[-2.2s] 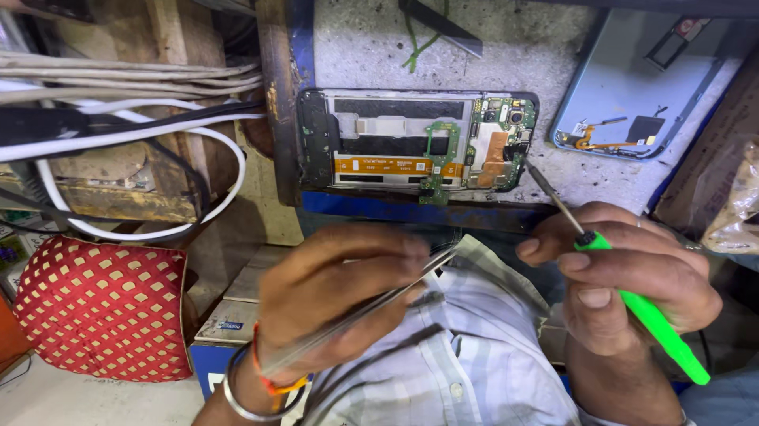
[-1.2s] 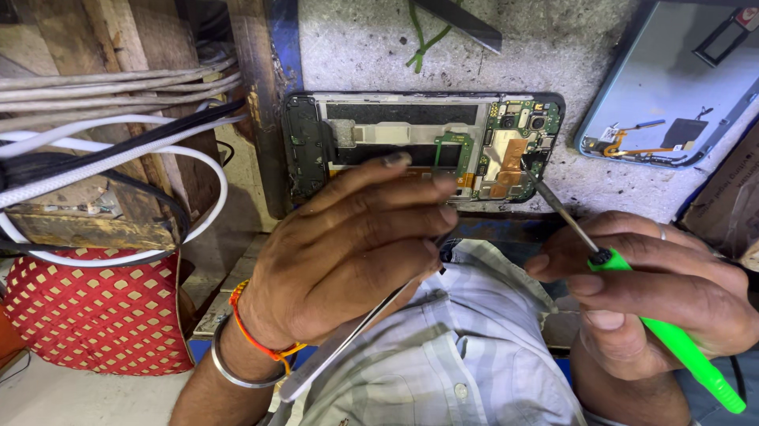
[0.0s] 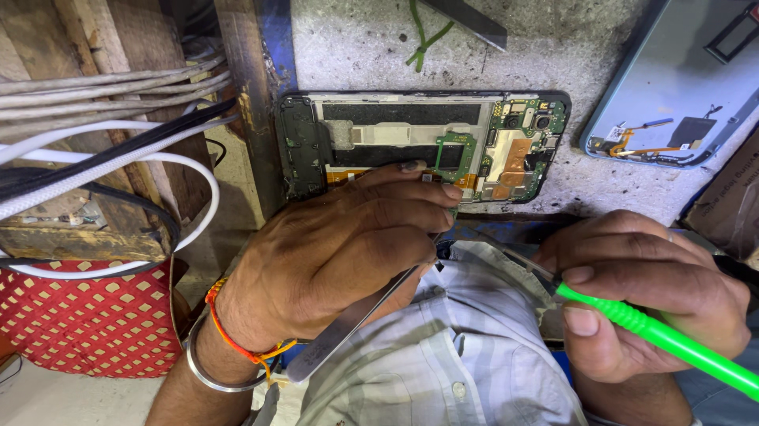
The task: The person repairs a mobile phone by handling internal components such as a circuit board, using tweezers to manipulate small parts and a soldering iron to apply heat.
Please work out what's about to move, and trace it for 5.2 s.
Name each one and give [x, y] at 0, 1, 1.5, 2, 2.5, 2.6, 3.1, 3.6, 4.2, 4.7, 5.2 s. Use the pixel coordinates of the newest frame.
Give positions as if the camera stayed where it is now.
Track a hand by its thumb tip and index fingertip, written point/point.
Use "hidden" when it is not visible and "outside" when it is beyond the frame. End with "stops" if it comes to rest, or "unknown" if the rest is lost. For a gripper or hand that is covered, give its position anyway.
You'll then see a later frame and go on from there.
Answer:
green-handled soldering iron: [617, 312] [609, 309] [606, 309] [605, 311] [602, 311] [602, 312] [600, 314] [593, 317] [598, 310] stops
right hand: [573, 292]/[590, 267] [554, 284]/[585, 259] [554, 286]/[582, 261] [552, 288]/[578, 261] [549, 285]/[575, 259] [547, 285]/[576, 257] [541, 285]/[569, 262] [532, 280]/[558, 268] [540, 281]/[570, 257] [535, 281]/[568, 259] [533, 280]/[567, 260]

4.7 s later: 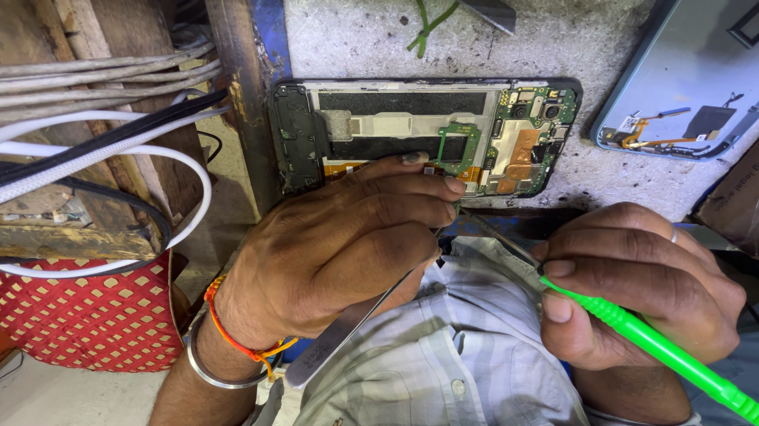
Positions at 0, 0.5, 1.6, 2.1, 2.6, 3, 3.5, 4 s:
green-handled soldering iron: [605, 311] [602, 312] [594, 315] [591, 320] [588, 324] [589, 323] [570, 332] [539, 339]
right hand: [541, 281]/[575, 257] [539, 280]/[575, 259] [537, 284]/[567, 265] [537, 288]/[565, 270] [536, 288]/[557, 274] [527, 287]/[557, 276] [528, 293]/[551, 288] [488, 304]/[537, 312]

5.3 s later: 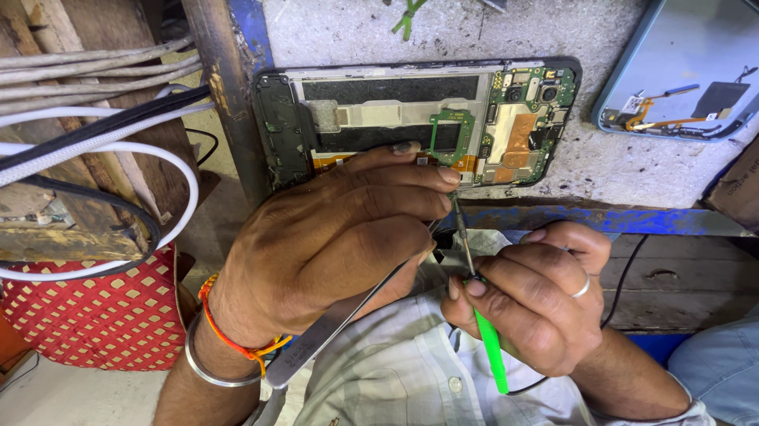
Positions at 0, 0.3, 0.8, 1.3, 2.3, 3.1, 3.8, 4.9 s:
green-handled soldering iron: [480, 308] [478, 308] [477, 308] [482, 315] [657, 315] [647, 328] [662, 338] [677, 338]
metal tweezers: [353, 302] [352, 302] [352, 301] [353, 302] [253, 275] [402, 119] [213, 256] [384, 272]
small green circuit board: [448, 155] [446, 156] [447, 155] [448, 157] [424, 176] [424, 176] [424, 176] hidden
left hand: [428, 260]/[425, 235] [429, 259]/[423, 235] [428, 257]/[424, 236] [432, 254]/[425, 237] [367, 270]/[339, 238] [473, 148]/[433, 136] [311, 242]/[329, 244] [374, 267]/[383, 249]
right hand: [447, 273]/[479, 291] [448, 274]/[478, 291] [446, 280]/[479, 295] [451, 291]/[481, 303] [611, 287]/[662, 269] [594, 296]/[645, 276] [605, 317]/[651, 289] [635, 331]/[687, 289]

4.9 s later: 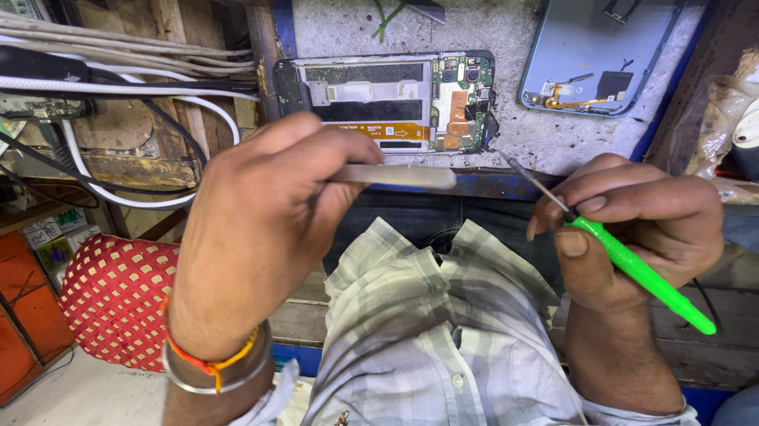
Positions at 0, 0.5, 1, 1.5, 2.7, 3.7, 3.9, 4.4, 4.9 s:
green-handled soldering iron: [602, 238] [611, 224] [584, 216] [572, 210] [570, 201] [494, 203] [490, 202] stops
metal tweezers: [362, 174] [434, 136] [328, 225] [334, 221] [352, 211] stops
small green circuit board: hidden [446, 161] [441, 145] stops
left hand: [356, 175]/[359, 149] [407, 146]/[417, 108] [350, 190]/[333, 167] [367, 200]/[335, 191] [396, 191]/[351, 180] [400, 195]/[351, 188] stops
right hand: [566, 232]/[608, 201] [580, 218]/[623, 192] [549, 206]/[590, 191] [533, 205]/[578, 185] [536, 196]/[585, 181] [452, 182]/[497, 176] [447, 180]/[491, 176] [447, 179]/[488, 178] [446, 181]/[488, 183]

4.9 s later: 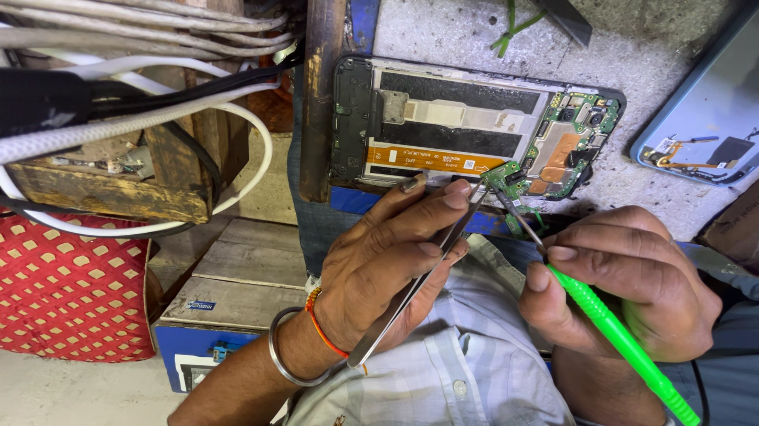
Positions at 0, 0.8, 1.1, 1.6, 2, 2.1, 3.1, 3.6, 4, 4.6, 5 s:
green-handled soldering iron: [580, 293] [583, 298] [600, 303] [583, 294] [583, 297] [584, 298] [581, 296] [586, 299] [585, 299] [586, 300] [591, 304]
right hand: [528, 252]/[578, 263] [531, 257]/[586, 260] [542, 261]/[594, 261] [529, 252]/[579, 260] [531, 252]/[583, 258] [533, 253]/[584, 257] [531, 253]/[581, 257] [533, 257]/[584, 261] [533, 256]/[587, 258] stops

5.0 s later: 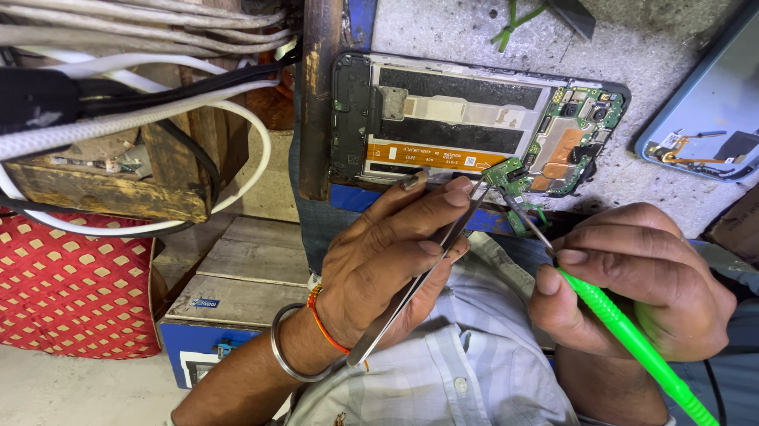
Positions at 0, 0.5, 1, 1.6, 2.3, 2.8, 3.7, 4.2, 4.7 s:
green-handled soldering iron: [593, 297] [583, 291] [607, 296] [646, 278] outside hidden outside stops
metal tweezers: [419, 272] [416, 272] [420, 268] [386, 228] [531, 123] [449, 84] [447, 175] outside outside
left hand: [464, 247]/[427, 251] [463, 248]/[428, 249] [462, 245]/[430, 247] [419, 235]/[389, 215] [538, 148]/[519, 103] [463, 88]/[468, 73] [459, 200]/[473, 182] outside [668, 333]/[715, 261]
right hand: [539, 252]/[594, 254] [528, 245]/[580, 250] [554, 254]/[603, 249] [616, 284]/[636, 270] outside unknown

